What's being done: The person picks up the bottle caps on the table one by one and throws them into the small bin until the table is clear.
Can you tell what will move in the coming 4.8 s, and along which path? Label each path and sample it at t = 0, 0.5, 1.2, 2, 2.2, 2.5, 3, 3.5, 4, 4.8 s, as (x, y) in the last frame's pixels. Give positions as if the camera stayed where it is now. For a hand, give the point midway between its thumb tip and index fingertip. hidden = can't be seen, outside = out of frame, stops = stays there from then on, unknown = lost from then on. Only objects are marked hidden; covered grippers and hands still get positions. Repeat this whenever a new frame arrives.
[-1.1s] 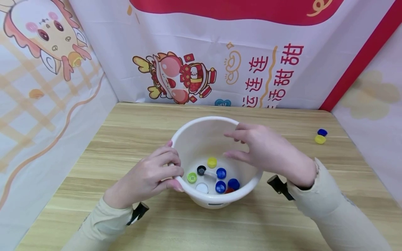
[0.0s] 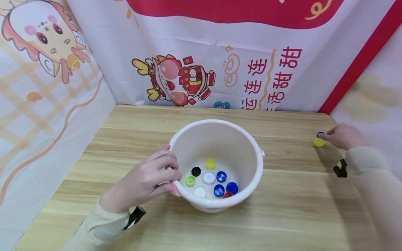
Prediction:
yellow bottle cap: (319, 142) (318, 142) (321, 132) (307, 123) (299, 121) (284, 117) (263, 119) (247, 123) (241, 127) (228, 131)
right hand: (317, 138) (319, 143) (312, 132) (297, 122) (290, 119) (276, 116) (254, 120) (237, 126) (231, 129) (218, 135)

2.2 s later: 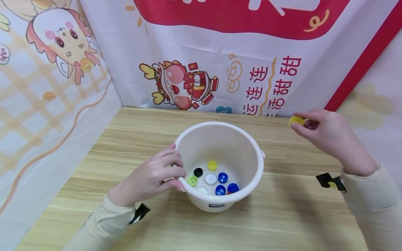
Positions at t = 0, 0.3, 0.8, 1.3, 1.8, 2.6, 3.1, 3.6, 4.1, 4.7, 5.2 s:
yellow bottle cap: (296, 122) (283, 118) (264, 121) (249, 124) (243, 128) (231, 132) (209, 176) stops
right hand: (289, 122) (276, 119) (255, 122) (240, 127) (234, 130) (222, 135) (238, 125) (296, 121) (313, 133) (315, 137) (315, 141)

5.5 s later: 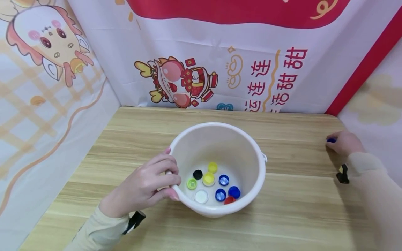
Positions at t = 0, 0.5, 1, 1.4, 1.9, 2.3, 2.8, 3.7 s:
dark blue bottle cap: (331, 140) (330, 139) (317, 132) (304, 134) (286, 140) (273, 145) (244, 164) (215, 153)
right hand: (323, 141) (320, 138) (308, 131) (296, 132) (280, 133) (269, 136) (253, 146) (218, 143)

